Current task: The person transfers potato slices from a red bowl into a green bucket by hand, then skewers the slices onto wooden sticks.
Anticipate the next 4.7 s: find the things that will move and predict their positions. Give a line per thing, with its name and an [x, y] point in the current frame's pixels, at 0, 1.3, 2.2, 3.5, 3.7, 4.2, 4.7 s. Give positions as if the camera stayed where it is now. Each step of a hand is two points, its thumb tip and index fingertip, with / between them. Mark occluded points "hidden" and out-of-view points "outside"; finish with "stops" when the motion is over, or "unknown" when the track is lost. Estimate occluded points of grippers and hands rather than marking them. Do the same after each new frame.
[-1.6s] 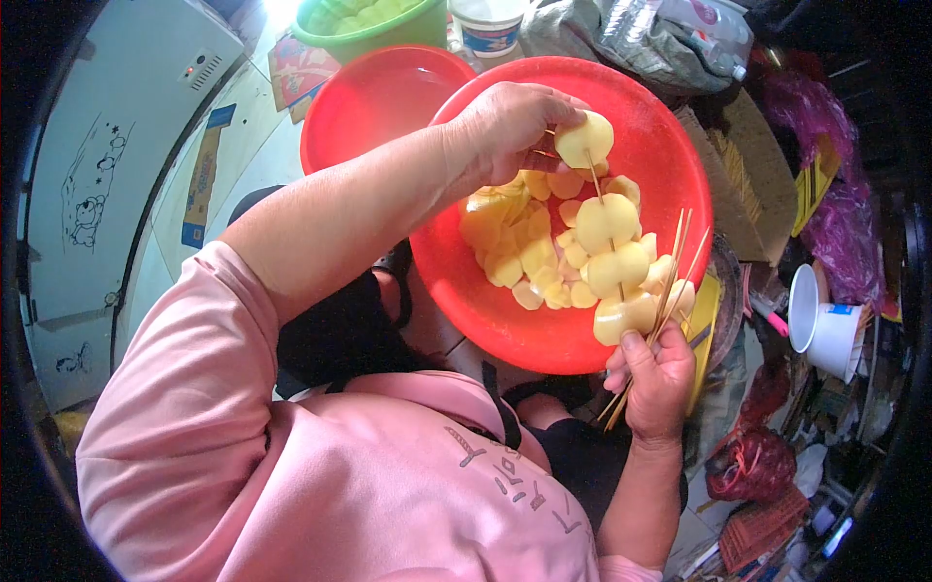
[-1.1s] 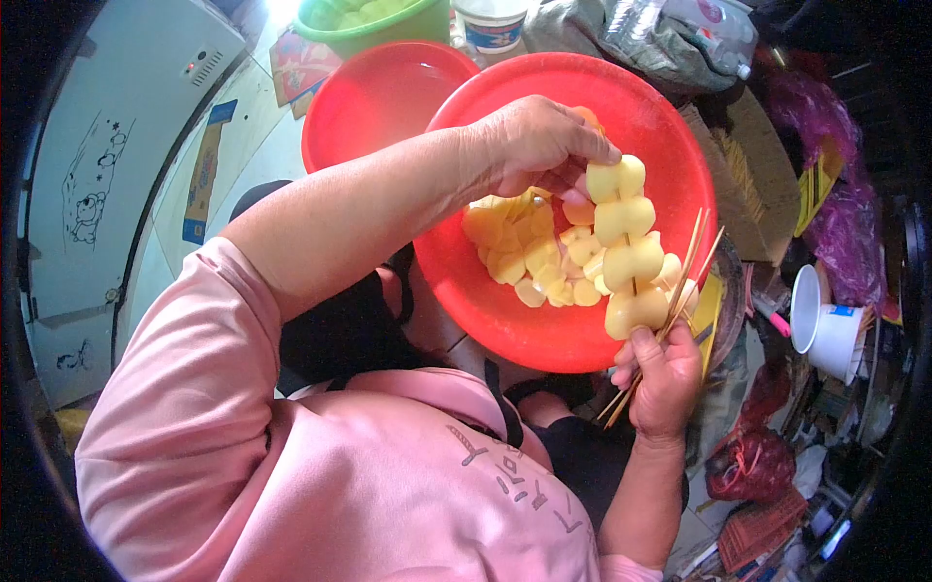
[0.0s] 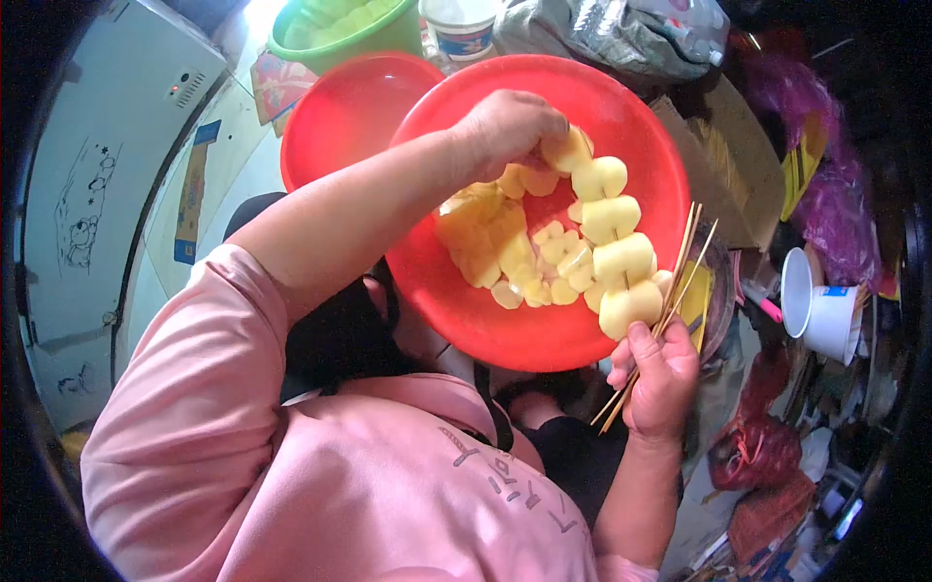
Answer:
wooden skewer loaded with potato slices: [617, 240] [597, 238] [592, 241] [600, 235] [602, 236] [584, 236] [584, 236]
bunch of wooden skewers: [661, 320] [657, 318] [649, 317] [650, 316] [652, 315] [644, 312] [644, 309]
yellow potato slice: [599, 179] [585, 176] [584, 184] [597, 179] [598, 179] [579, 181] [576, 180]
yellow potato slice: [568, 147] [560, 102] [577, 148] [584, 146] [585, 146] [561, 148] [558, 147]
left hand: [559, 138]/[560, 139] [552, 93]/[558, 90] [568, 130]/[570, 142] [593, 203]/[592, 145] [588, 202]/[588, 146] [596, 199]/[594, 170] [597, 210]/[595, 185]
right hand: [639, 321]/[635, 310] [631, 324]/[628, 314] [616, 329]/[618, 318] [625, 318]/[624, 304] [626, 317]/[626, 304] [617, 318]/[616, 311] [614, 317]/[614, 307]

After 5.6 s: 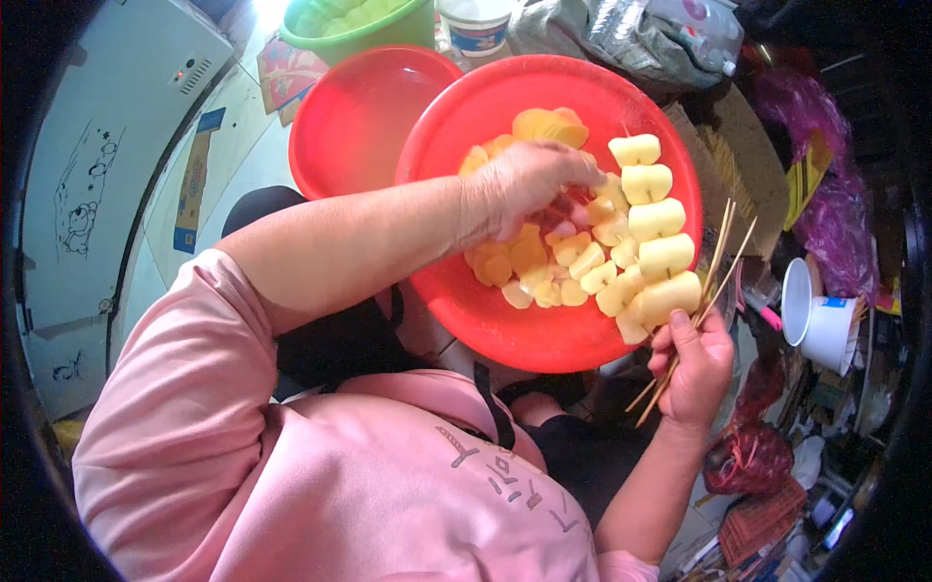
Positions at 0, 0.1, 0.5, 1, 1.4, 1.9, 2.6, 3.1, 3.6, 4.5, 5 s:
wooden skewer loaded with potato slices: [657, 226] [650, 235] [632, 271] [640, 270] stops
bunch of wooden skewers: [699, 314] [702, 313] [676, 303] [679, 301] [684, 294] [619, 305] [626, 312] [629, 312] [631, 315] [644, 308] [651, 318]
yellow potato slice: [647, 183] [636, 199] [624, 248] [622, 248] [622, 248] hidden hidden hidden hidden hidden hidden
yellow potato slice: [635, 150] [623, 170] [611, 229] [609, 229] [609, 229] hidden hidden hidden hidden hidden hidden
yellow potato slice: hidden hidden hidden hidden hidden [579, 200] [583, 184] [597, 216] [609, 243] [616, 291] [629, 291]
single wooden skewer: hidden hidden hidden hidden hidden [597, 265] [600, 261] [605, 272] [610, 273] [606, 194] [616, 207]
left hand: [602, 186]/[597, 176] [588, 168]/[583, 158] [557, 183]/[556, 175] [528, 270]/[535, 250] [522, 265]/[536, 250] [573, 207]/[586, 191] [584, 177]/[586, 173] [595, 192]/[599, 195] [609, 223]/[602, 224] [619, 262]/[612, 263] [513, 233]/[511, 222]
right hand: [679, 308]/[676, 307] [683, 308]/[680, 309] [659, 305]/[657, 300] [661, 306]/[671, 302] [664, 299]/[663, 294] [602, 308]/[591, 294] [605, 315]/[609, 308] [606, 314]/[613, 308] [607, 312]/[615, 306] [619, 303]/[624, 290] [631, 302]/[628, 294]

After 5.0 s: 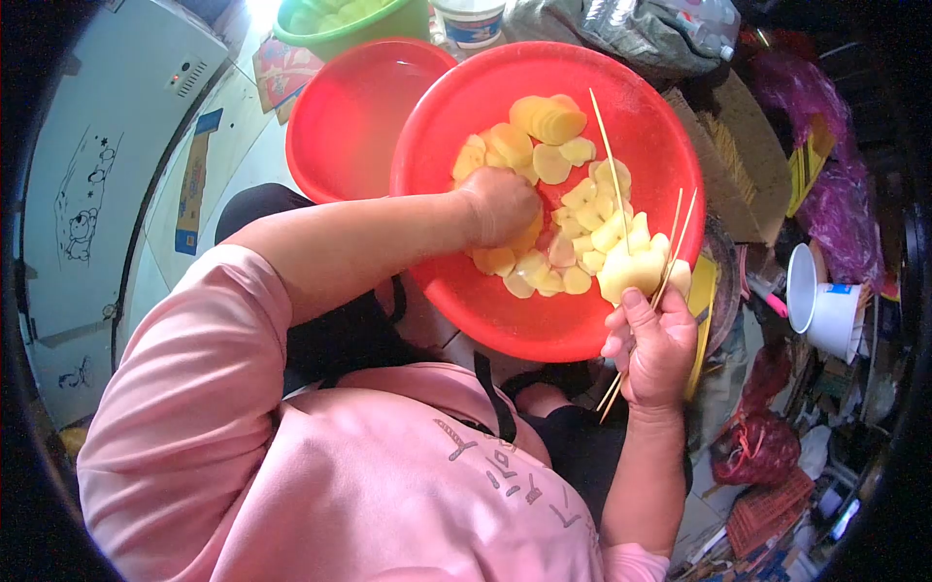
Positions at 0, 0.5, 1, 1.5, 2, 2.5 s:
yellow potato slice: [632, 275] [632, 278] [618, 286] stops
single wooden skewer: [616, 189] [613, 193] [597, 190] [596, 190] [601, 202] [603, 196]
yellow potato slice: hidden hidden [558, 88] [553, 69] [569, 99] [590, 140]
left hand: [513, 221]/[511, 210] [521, 235]/[520, 227] [549, 78]/[550, 71] [538, 58]/[543, 51] [556, 74]/[563, 74] [581, 108]/[586, 120]
right hand: [634, 286]/[632, 278] [634, 290]/[630, 288] [620, 302]/[618, 291] stops

